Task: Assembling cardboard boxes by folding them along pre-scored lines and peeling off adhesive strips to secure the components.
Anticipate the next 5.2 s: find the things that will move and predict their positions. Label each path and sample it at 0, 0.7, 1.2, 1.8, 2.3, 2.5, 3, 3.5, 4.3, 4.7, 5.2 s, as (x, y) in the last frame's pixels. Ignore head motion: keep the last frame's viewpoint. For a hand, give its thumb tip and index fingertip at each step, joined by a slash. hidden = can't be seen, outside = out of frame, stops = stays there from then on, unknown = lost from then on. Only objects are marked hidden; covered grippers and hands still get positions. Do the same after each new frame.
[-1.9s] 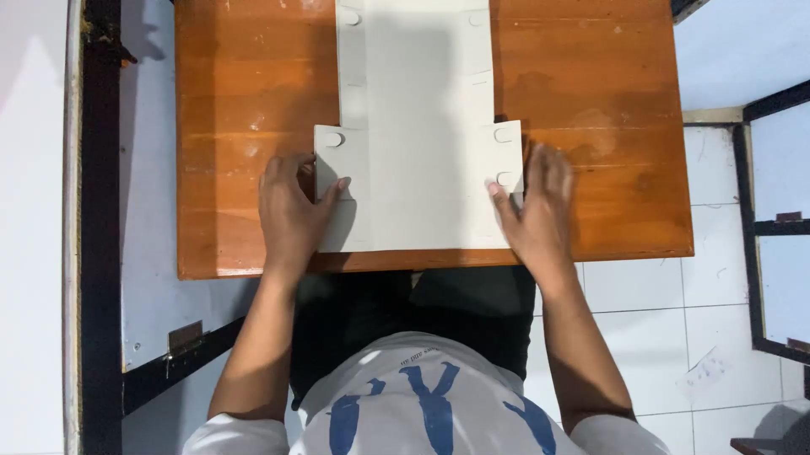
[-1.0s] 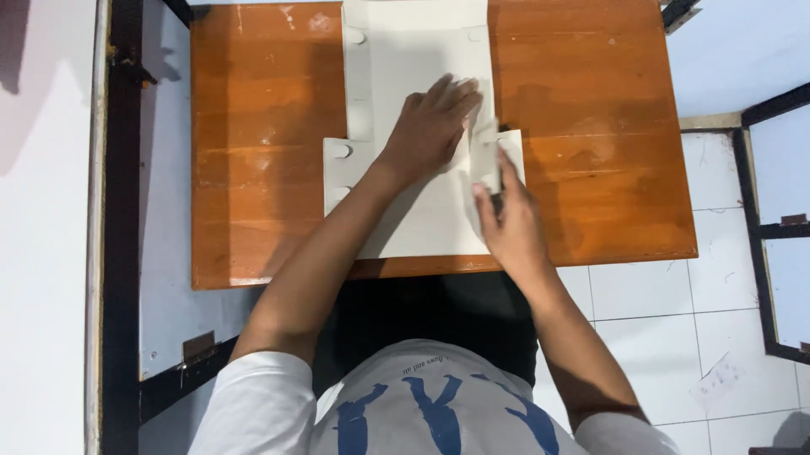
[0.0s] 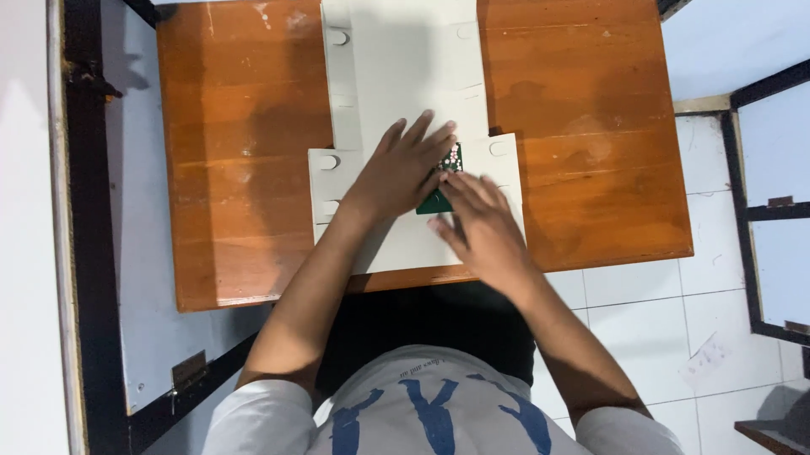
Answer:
left hand: (445, 174)/(454, 140) (456, 213)/(456, 142) (450, 245)/(432, 150) (375, 199)/(305, 162) (348, 197)/(334, 172) (347, 200)/(338, 175) (374, 211)/(331, 153) (354, 230)/(344, 171) (325, 181)/(297, 143) (336, 184)/(306, 138) (328, 172)/(322, 137)
right hand: (429, 222)/(437, 186) (472, 246)/(466, 226) (420, 238)/(464, 179) (492, 200)/(470, 167) (443, 234)/(459, 169) (403, 245)/(402, 181) (396, 236)/(392, 176) (398, 236)/(392, 178) (368, 186)/(354, 134) (351, 141)/(329, 119) (355, 144)/(353, 157)

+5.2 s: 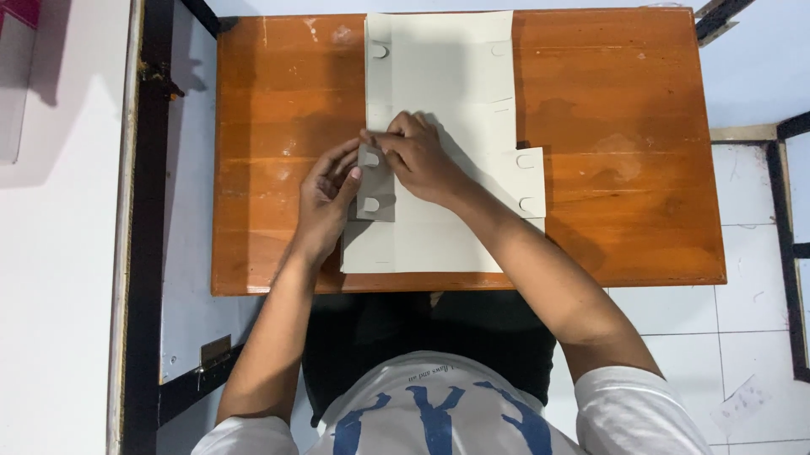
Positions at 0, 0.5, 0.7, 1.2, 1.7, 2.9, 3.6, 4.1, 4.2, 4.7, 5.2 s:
left hand: (360, 169)/(357, 136) (381, 175)/(373, 138) (375, 172)/(368, 133) (377, 198)/(401, 165) (414, 238)/(392, 155) (385, 207)/(378, 159) (415, 175)/(399, 132) (428, 185)/(409, 135) (438, 170)/(429, 129) (468, 162)/(470, 124) (466, 165)/(468, 123)
right hand: (386, 145)/(383, 157) (371, 157)/(375, 150) (380, 153)/(377, 133) (430, 192)/(419, 162) (425, 194)/(394, 166) (465, 193)/(469, 154) (486, 196)/(525, 147) (486, 160)/(532, 123) (486, 157)/(526, 119) (471, 163)/(469, 129) (491, 182)/(481, 137)

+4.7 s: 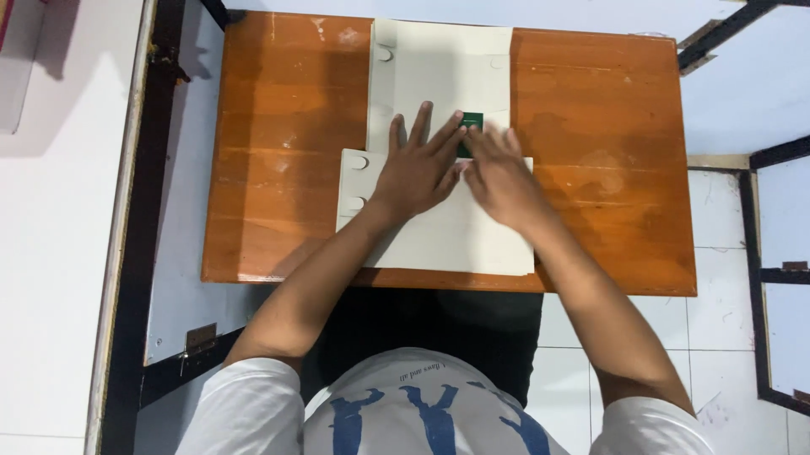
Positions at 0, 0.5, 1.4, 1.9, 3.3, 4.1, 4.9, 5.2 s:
left hand: (461, 167)/(466, 132) (459, 171)/(463, 131) (398, 150)/(375, 109) (420, 163)/(404, 112) (387, 111)/(377, 68) (443, 91)/(448, 61) (407, 67)/(439, 31) (382, 47)/(374, 24)
right hand: (464, 169)/(464, 137) (482, 188)/(475, 145) (469, 147)/(484, 100) (410, 155)/(408, 122) (483, 100)/(494, 75) (454, 107)/(454, 71) (505, 85)/(499, 72) (494, 84)/(497, 73)

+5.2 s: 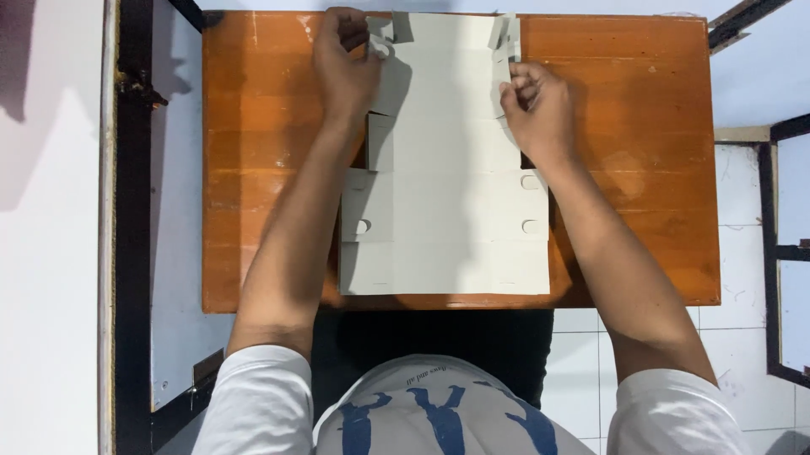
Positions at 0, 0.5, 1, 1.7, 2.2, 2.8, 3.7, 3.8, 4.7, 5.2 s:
left hand: (377, 50)/(367, 26) (467, 103)/(476, 68) (475, 111)/(474, 73) (481, 114)/(480, 69) (478, 115)/(474, 75) (468, 110)/(464, 92) (390, 60)/(391, 45) (393, 67)/(396, 52) (417, 85)/(413, 38) (380, 74)/(397, 3)
right hand: (504, 85)/(507, 72) (464, 112)/(470, 90) (499, 97)/(483, 58) (487, 137)/(496, 134) (479, 123)/(488, 123) (411, 41)/(391, 21) (417, 53)/(403, 35) (417, 58)/(395, 32) (466, 78)/(474, 34) (505, 68)/outside

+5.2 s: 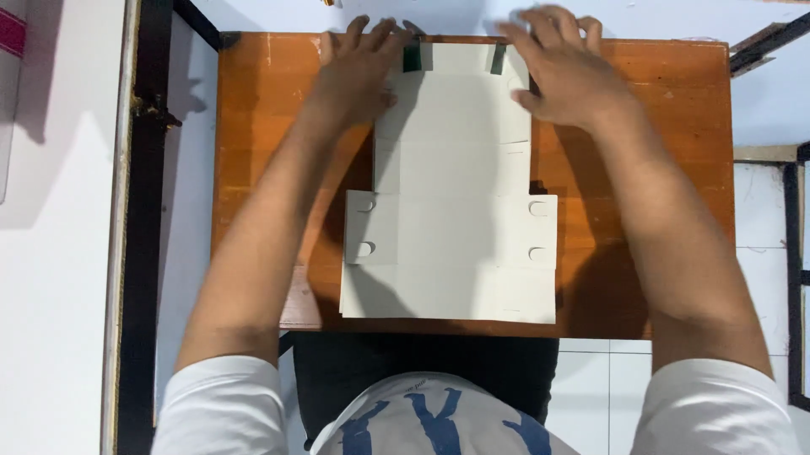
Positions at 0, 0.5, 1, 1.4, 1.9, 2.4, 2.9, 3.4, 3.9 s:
green and cream cardboard box blank: (452, 181) (448, 180) (449, 186) (448, 189) (448, 190) (449, 181) (446, 226) stops
left hand: (388, 98)/(407, 30) (382, 55)/(389, 50) (386, 71)/(389, 75) (397, 95)/(402, 92) (424, 140)/(407, 83) (390, 73)/(401, 69) (381, 198)/(413, 189) (435, 208)/(435, 176) (440, 214)/(409, 152)
right hand: (514, 96)/(499, 27) (500, 72)/(525, 70) (514, 83)/(495, 78) (459, 108)/(435, 65) (517, 113)/(506, 78) (477, 63)/(487, 72) (494, 227)/(476, 196) (442, 230)/(459, 171) (511, 182)/(511, 139)

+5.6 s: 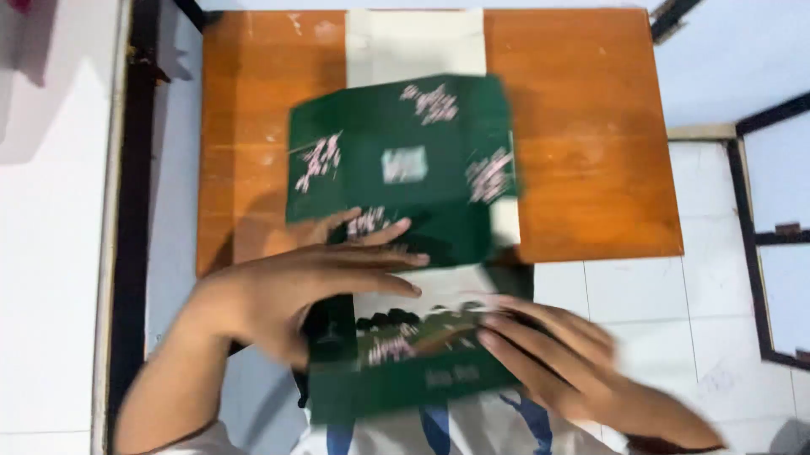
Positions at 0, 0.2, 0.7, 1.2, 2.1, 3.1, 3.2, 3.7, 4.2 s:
green and cream cardboard box blank: (405, 240) (403, 245) (413, 218) (425, 195) (442, 163) (440, 157) (439, 158) stops
left hand: (328, 355)/(411, 286) (342, 337)/(399, 258) (350, 281)/(360, 239) (294, 68)/(297, 57) (386, 213)/(370, 189) (378, 218)/(365, 185) (382, 227)/(370, 194) (386, 226)/(376, 179) (382, 229)/(364, 186)
right hand: (522, 370)/(488, 337) (480, 323)/(463, 312) (518, 222)/(512, 224) (757, 40)/(690, 48) (430, 232)/(419, 214) (428, 234)/(449, 175) (430, 231)/(450, 175) (425, 239)/(429, 184) (393, 236)/(400, 168)

